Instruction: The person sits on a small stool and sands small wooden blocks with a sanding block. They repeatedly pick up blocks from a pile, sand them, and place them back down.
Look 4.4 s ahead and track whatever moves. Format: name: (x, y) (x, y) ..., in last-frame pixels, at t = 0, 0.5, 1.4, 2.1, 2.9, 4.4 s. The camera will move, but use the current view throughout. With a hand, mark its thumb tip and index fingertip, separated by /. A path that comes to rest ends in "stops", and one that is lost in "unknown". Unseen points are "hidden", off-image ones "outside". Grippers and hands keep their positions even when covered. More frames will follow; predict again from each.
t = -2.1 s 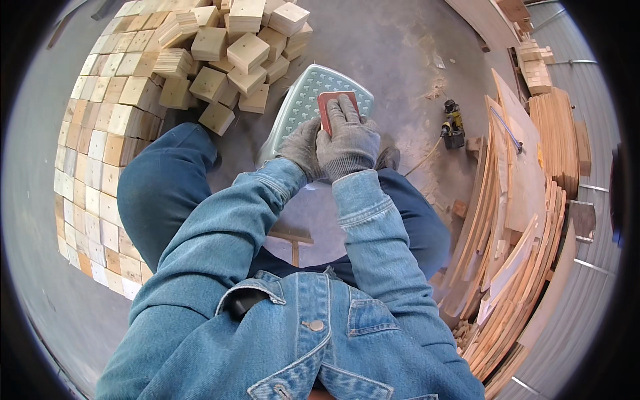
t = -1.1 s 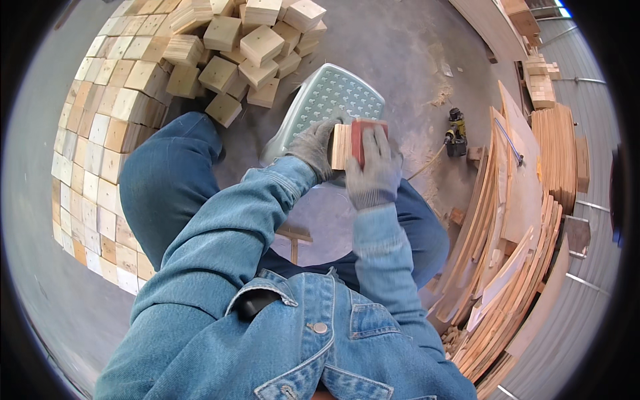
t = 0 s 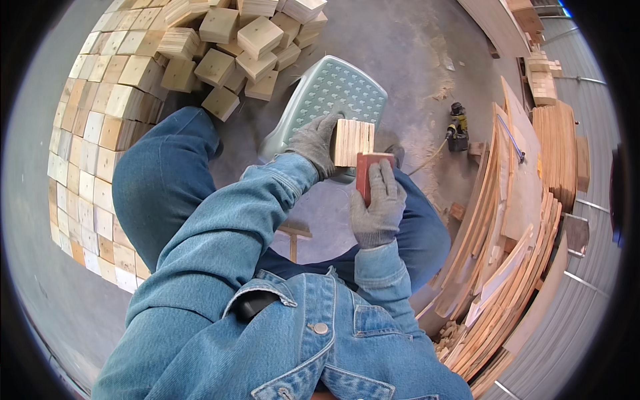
red sanding block: (375, 177) (383, 127) (381, 143) (385, 111) (381, 108) (371, 163)
right hand: (358, 193)/(376, 164) (366, 144)/(384, 117) (365, 159)/(384, 131) (368, 126)/(388, 103) (366, 120)/(384, 96) (352, 177)/(371, 149)

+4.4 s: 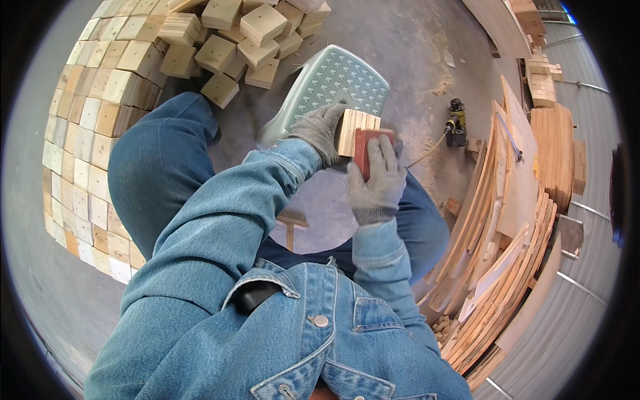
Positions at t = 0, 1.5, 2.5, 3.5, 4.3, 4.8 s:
red sanding block: (373, 153) (387, 174) (378, 137) (379, 169) (387, 158) (389, 118)
layered plywood block: (358, 134) (351, 132) (346, 121) (344, 132) (357, 138) (356, 135)
left hand: (349, 157)/(343, 105) (341, 164)/(332, 107) (335, 140)/(329, 107) (331, 98)/(349, 109) (345, 106)/(361, 113) (356, 151)/(349, 114)
right hand: (354, 166)/(374, 139) (380, 175)/(398, 158) (371, 144)/(386, 125) (364, 186)/(382, 163) (367, 169)/(386, 147) (371, 133)/(386, 112)

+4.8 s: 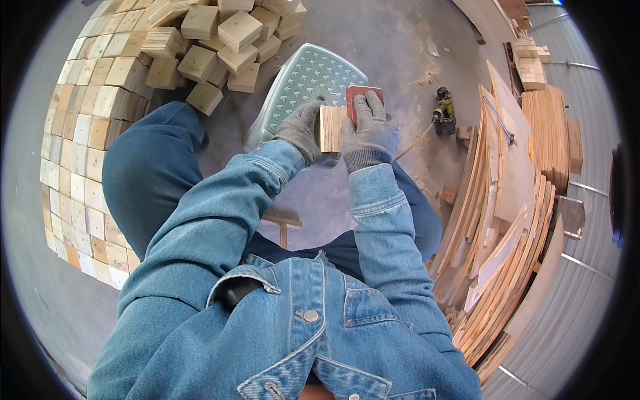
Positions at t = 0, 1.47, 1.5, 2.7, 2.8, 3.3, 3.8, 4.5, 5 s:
red sanding block: (364, 108) (366, 131) (367, 134) (370, 158) (369, 152) (368, 149) (374, 112) (369, 100) (353, 160)
layered plywood block: (335, 129) (338, 135) (339, 134) (344, 136) (344, 136) (345, 135) stops
left hand: (336, 144)/(326, 109) (335, 155)/(332, 115) (335, 155)/(332, 116) (337, 155)/(336, 122) (337, 155)/(336, 122) (337, 153)/(336, 119) stops
right hand: (348, 125)/(360, 102) (352, 144)/(364, 124) (352, 149)/(365, 128) (352, 167)/(367, 149) (352, 164)/(366, 145) (352, 161)/(366, 141) (360, 126)/(374, 106) (357, 113)/(368, 93) (339, 174)/(351, 151)

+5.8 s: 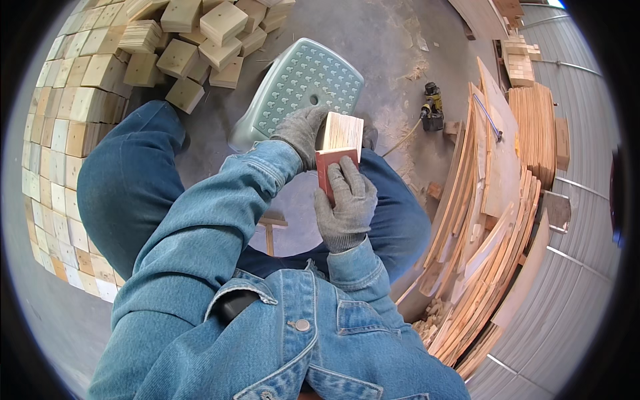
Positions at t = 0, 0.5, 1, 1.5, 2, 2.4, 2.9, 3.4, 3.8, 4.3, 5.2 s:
red sanding block: (338, 174) (355, 96) (343, 163) (360, 107) (350, 151) (363, 102) (346, 155) (355, 133) (358, 157) (366, 134) (368, 151)
right hand: (321, 190)/(333, 165) (337, 109)/(351, 88) (327, 177)/(340, 152) (341, 121)/(358, 98) (335, 164)/(350, 139) (345, 117)/(362, 95) (329, 169)/(345, 142) (338, 149)/(356, 124) (341, 169)/(357, 146) (348, 149)/(367, 126) (358, 157)/(377, 136)

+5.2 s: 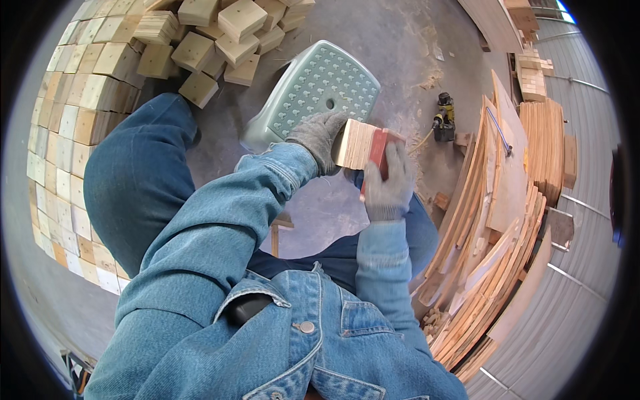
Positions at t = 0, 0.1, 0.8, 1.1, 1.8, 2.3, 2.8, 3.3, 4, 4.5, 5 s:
red sanding block: (382, 160) (377, 184) (392, 122) (373, 185) (389, 120) (363, 164) (397, 138) (419, 158) (372, 138) (375, 140) (360, 156)
layered plywood block: (357, 145) (358, 144) (356, 145) (359, 143) (355, 145) (360, 137) (357, 143) (342, 137) (332, 125) (339, 111) (339, 125)
left hand: (343, 163)/(346, 121) (343, 162)/(346, 122) (343, 165)/(347, 120) (344, 162)/(347, 120) (343, 163)/(349, 119) (343, 157)/(347, 116) (341, 165)/(345, 119) (349, 154)/(339, 112) (329, 151)/(317, 110) (321, 153)/(315, 112) (322, 157)/(315, 120)
right hand: (371, 165)/(392, 146) (366, 190)/(386, 169) (375, 136)/(393, 114) (354, 199)/(374, 175) (370, 134)/(390, 112) (344, 178)/(361, 154) (387, 137)/(407, 118) (413, 157)/(431, 143) (365, 154)/(369, 135) (366, 159)/(377, 136) (358, 161)/(367, 141)

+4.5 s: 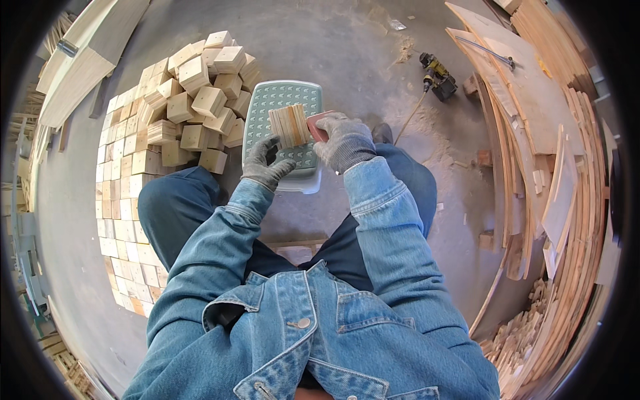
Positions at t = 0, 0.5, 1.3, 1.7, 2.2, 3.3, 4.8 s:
red sanding block: (321, 130) (325, 149) (320, 136) (294, 136) (323, 154) (336, 158) (325, 161)
left hand: (292, 163)/(276, 136) (291, 166)/(278, 142) (280, 194)/(273, 170) (276, 200)/(270, 175) (292, 201)/(298, 193) (287, 219)/(285, 205) (286, 192)/(280, 180)
right hand: (320, 148)/(324, 125) (323, 154)/(327, 135) (310, 141)/(325, 119) (284, 143)/(298, 117) (312, 161)/(332, 135) (326, 162)/(343, 138) (318, 165)/(333, 140)

